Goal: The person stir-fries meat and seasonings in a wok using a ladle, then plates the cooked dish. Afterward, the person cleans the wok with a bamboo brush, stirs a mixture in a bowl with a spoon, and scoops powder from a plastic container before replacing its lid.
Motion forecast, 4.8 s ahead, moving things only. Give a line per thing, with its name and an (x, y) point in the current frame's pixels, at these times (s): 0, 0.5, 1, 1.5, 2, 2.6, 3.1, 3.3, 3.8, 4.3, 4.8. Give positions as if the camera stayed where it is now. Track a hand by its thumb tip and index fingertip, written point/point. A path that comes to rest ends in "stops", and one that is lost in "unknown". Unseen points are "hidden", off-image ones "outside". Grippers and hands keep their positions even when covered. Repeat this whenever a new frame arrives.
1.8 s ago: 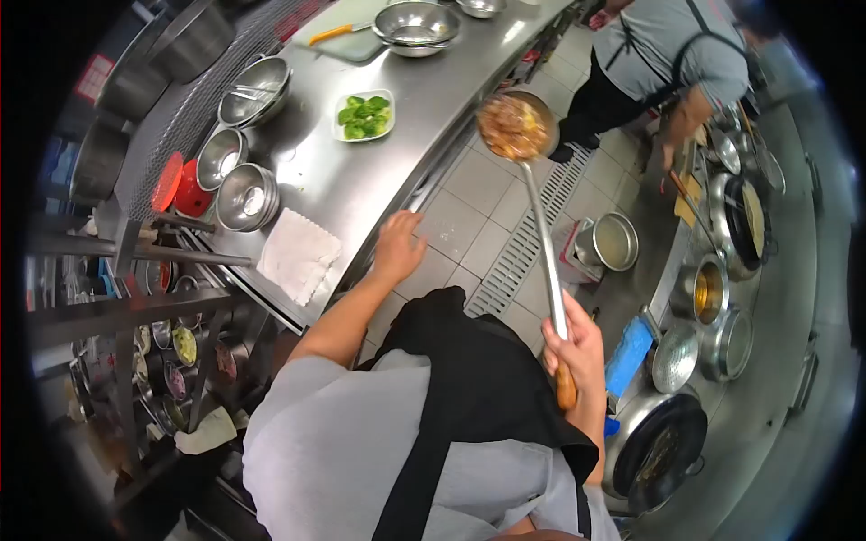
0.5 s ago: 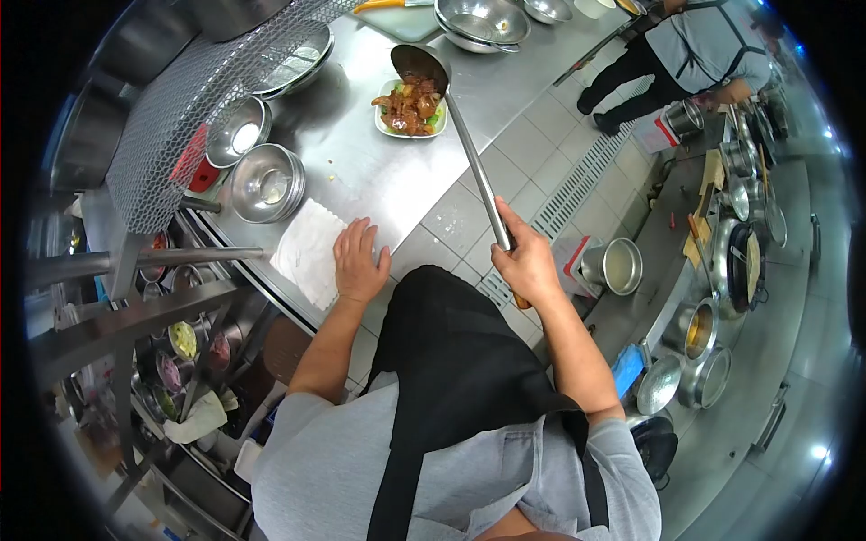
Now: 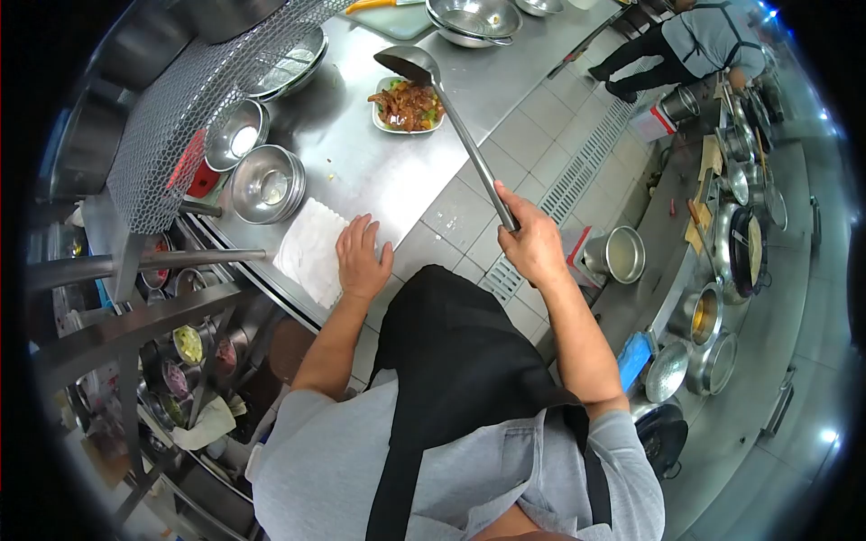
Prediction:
long steel ladle with wooden handle: (457, 124) (534, 152) (694, 364) (656, 478) (723, 410) (733, 416) (684, 460) (658, 476) (625, 494) (660, 476) (649, 468)
left hand: (387, 245)/(376, 223) (438, 209)/(425, 166) (689, 315)/(689, 315) (754, 469)/(727, 504) (703, 351)/(693, 352) (772, 447)/(758, 477) (649, 395)/(643, 383) (577, 404)/(582, 389) (521, 424)/(531, 418) (519, 376)/(528, 361) (532, 260)/(533, 240)
right hand: (506, 231)/(501, 184) (533, 275)/(540, 226) (610, 422)/(635, 400) (612, 490)/(628, 489) (692, 414)/(697, 414) (714, 425)/(713, 425) (653, 470)/(654, 466) (616, 480)/(624, 482) (590, 500)/(594, 502) (616, 490)/(625, 490) (648, 389)/(659, 384)

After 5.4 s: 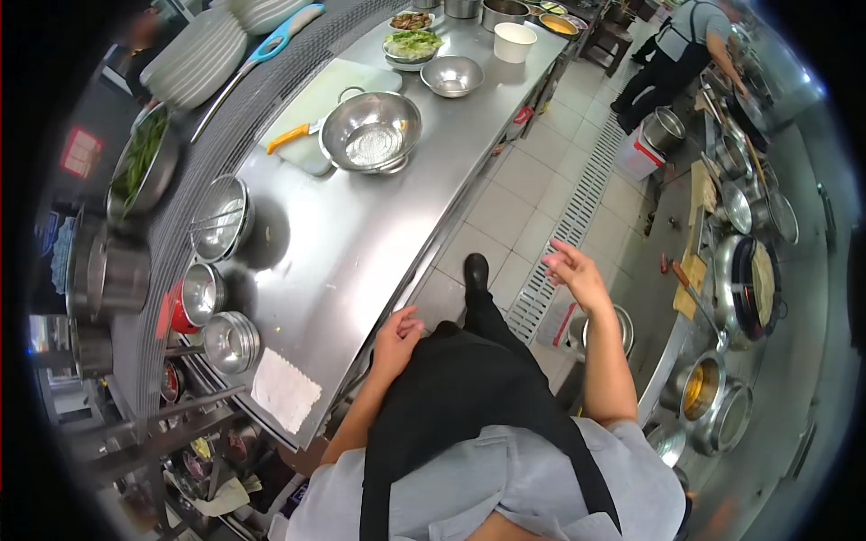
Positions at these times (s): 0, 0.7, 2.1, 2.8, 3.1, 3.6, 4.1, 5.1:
steel bowl of chopped green vegetables: (411, 46) (411, 46) (453, 154) (321, 265) (328, 241) (376, 212) stops
white square plate: (409, 62) (409, 62) hidden hidden hidden (306, 275) (291, 311) (301, 305)
small empty steel bowl: (452, 76) (467, 59) (462, 34) stops
left hand: (419, 326)/(413, 307) (437, 74)/(425, 78) (449, 177)/(427, 169) (318, 307)/(310, 305) (316, 287)/(310, 287) (294, 311)/(292, 316) (287, 333)/(274, 335) (334, 300)/(331, 292)
right hand: (552, 260)/(552, 240) (487, 77)/(484, 82) (478, 134)/(469, 140) (336, 235)/(343, 234) (348, 217)/(353, 217) (406, 192)/(412, 192) (416, 200)/(419, 206) (356, 203)/(347, 196)

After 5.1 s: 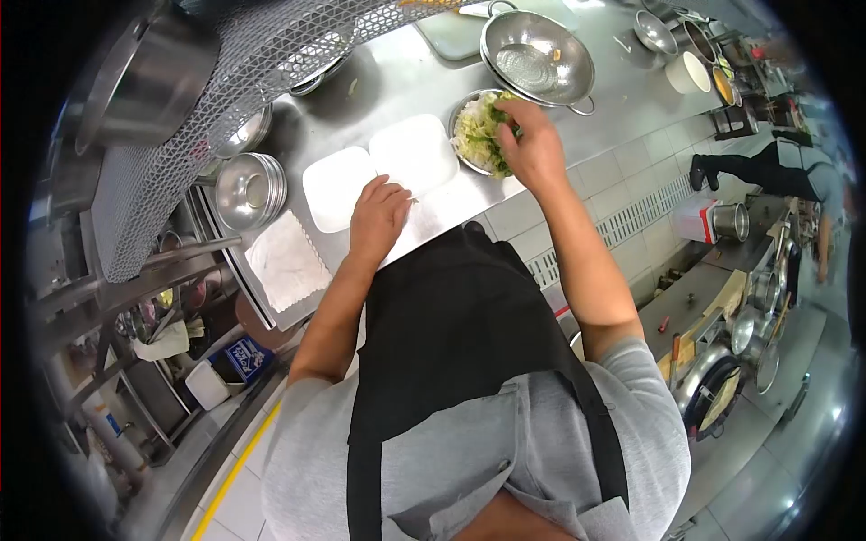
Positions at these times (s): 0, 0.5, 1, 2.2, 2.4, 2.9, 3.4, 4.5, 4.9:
long steel ladle with wooden handle: hidden hidden hidden (496, 538) outside (611, 505) (589, 538) outside (530, 539)
bamboo wok brush: hidden hidden (439, 505) (439, 505) (439, 505) (439, 505) (439, 505) outside outside
left hand: (406, 204)/(407, 194) (431, 209)/(438, 203) (511, 359)/(504, 352) (497, 535)/(501, 533) (510, 537)/(519, 539) (559, 462)/(565, 457) (553, 466)/(557, 463) outside/(521, 539) (538, 539)/(531, 536)
right hand: (507, 129)/(501, 115) (537, 292)/(540, 280) (506, 437)/(515, 428) outside/(467, 540) outside (602, 509)/(600, 509) outside outside outside

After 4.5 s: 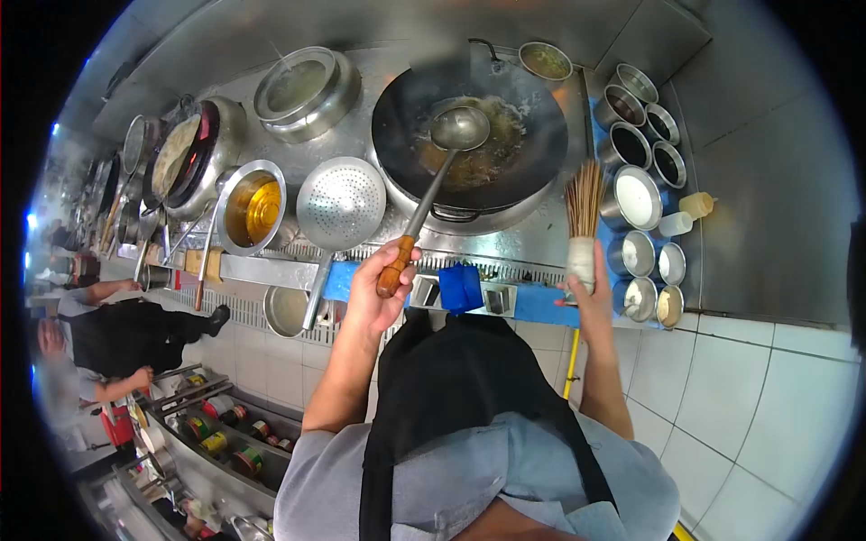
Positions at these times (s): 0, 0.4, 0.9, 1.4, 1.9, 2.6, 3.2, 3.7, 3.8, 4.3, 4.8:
long steel ladle with wooden handle: (436, 185) (413, 192) (394, 189) (409, 187) (439, 169) (549, 277) (566, 260) stops
bamboo wok brush: (583, 227) (451, 109) (446, 116) (448, 140) (606, 70) (650, 323) (456, 178) (493, 159) (488, 127) (525, 123) (511, 156)
folded dark blue cloth: (460, 288) (460, 288) (460, 288) (460, 288) (460, 288) (460, 288) (462, 287) (478, 284) (455, 275) (389, 288) (395, 280)
left hand: (390, 249)/(410, 239) (364, 248)/(385, 241) (339, 242)/(362, 233) (351, 244)/(370, 231) (393, 260)/(394, 236) (508, 352)/(506, 329) (457, 293)/(436, 268) (448, 296)/(453, 272) (428, 285)/(430, 260) (370, 282)/(391, 266) (382, 270)/(394, 261)
right hand: (566, 271)/(584, 241) (465, 141)/(459, 120) (454, 149)/(456, 127) (474, 156)/(483, 136) (554, 125)/(616, 98) (639, 367)/(658, 344) (493, 193)/(491, 160) (511, 176)/(508, 148) (497, 147)/(499, 123) (542, 152)/(541, 133) (530, 179)/(525, 157)

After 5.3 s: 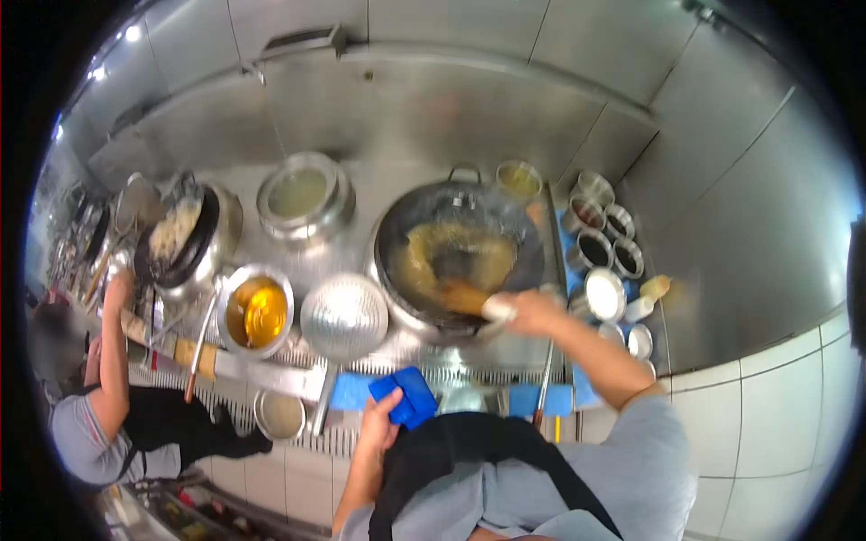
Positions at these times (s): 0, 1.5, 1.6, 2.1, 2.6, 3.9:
bamboo wok brush: (476, 302) (449, 252) (447, 277) (435, 261) (432, 242) (473, 288)
folded dark blue cloth: (403, 398) (416, 392) (416, 393) (419, 395) (422, 396) (414, 395)
left hand: (399, 390)/(400, 377) (407, 376)/(411, 374) (406, 376)/(410, 374) (410, 381)/(413, 377) (413, 381)/(419, 377) (404, 378)/(408, 373)
right hand: (505, 324)/(496, 297) (467, 282)/(468, 265) (477, 303)/(470, 278) (455, 291)/(453, 268) (443, 272)/(444, 253) (503, 310)/(499, 289)

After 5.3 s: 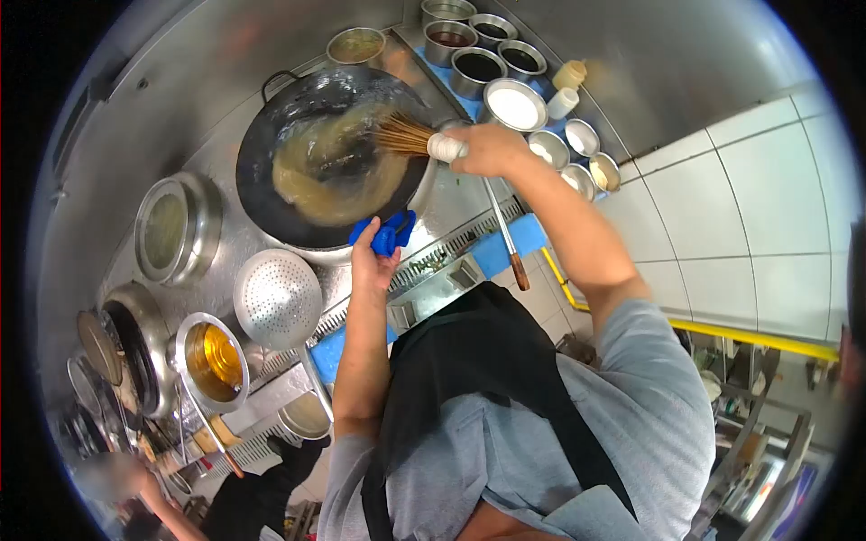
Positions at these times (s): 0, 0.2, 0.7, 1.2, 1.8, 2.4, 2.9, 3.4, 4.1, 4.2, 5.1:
long steel ladle with wooden handle: (498, 214) (498, 214) (499, 189) (539, 182) (486, 181) (510, 197) (501, 195) stops
bamboo wok brush: (419, 141) (452, 175) (465, 227) (465, 227) (465, 227) (465, 227) (465, 227) (485, 206) (300, 129) (343, 179) (348, 81)
black wok: (334, 157) (335, 157) (354, 168) (361, 158) (422, 98) (352, 160) (348, 157) (330, 171) (330, 162) stops
folded dark blue cloth: (386, 233) (384, 233) (404, 257) (394, 260) (412, 221) (368, 257) (371, 244) (430, 303) stops
left hand: (375, 218)/(377, 222) (372, 216)/(376, 222) (388, 253)/(387, 249) (373, 252)/(371, 257) (398, 221)/(358, 201) (349, 249)/(348, 251) (351, 233)/(353, 234) (436, 306)/(412, 286) (403, 239)/(389, 225) (397, 242)/(387, 235) (392, 244)/(385, 239)
right hand: (459, 170)/(450, 141) (467, 229)/(481, 191) (512, 264)/(520, 248) (570, 263)/(563, 254) (538, 252)/(536, 238) (563, 276)/(561, 260) (498, 254)/(505, 219) (509, 256)/(505, 223) (364, 145)/(339, 119) (387, 154)/(361, 138) (383, 119)/(375, 98)

